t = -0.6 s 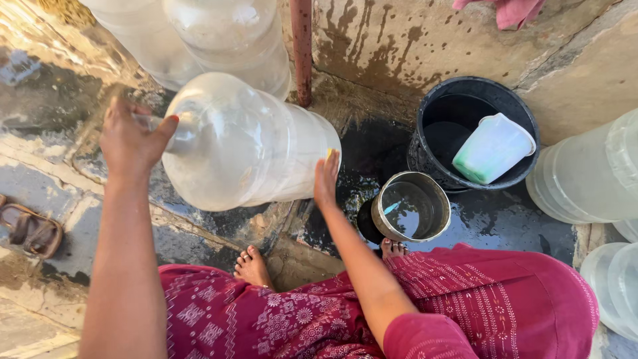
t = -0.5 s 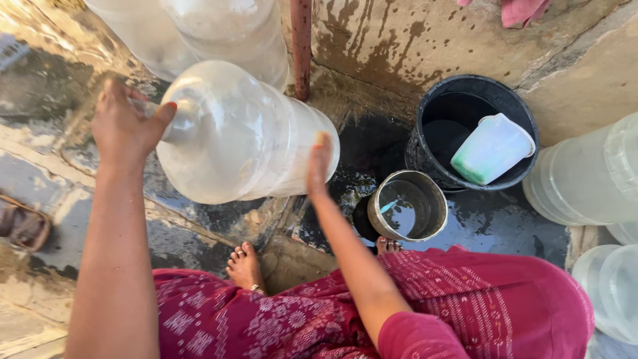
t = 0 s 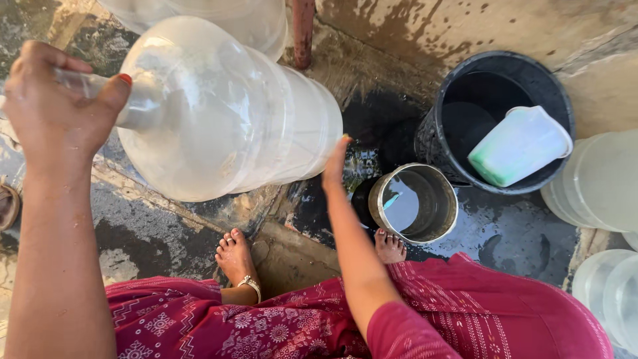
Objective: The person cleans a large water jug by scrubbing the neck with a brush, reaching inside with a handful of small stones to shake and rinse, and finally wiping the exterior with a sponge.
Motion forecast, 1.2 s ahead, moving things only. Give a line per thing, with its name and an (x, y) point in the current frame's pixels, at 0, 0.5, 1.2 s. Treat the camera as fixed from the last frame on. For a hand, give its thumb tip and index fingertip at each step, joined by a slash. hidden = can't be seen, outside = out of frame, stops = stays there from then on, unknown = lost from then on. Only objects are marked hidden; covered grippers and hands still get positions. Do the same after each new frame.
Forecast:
yellow sponge: (344, 140) (347, 128) (309, 92)
left hand: (114, 90)/(77, 81) (120, 98)/(64, 86) (124, 84)/(84, 76)
right hand: (345, 142)/(334, 134) (354, 126)/(338, 120) (306, 102)/(309, 82)

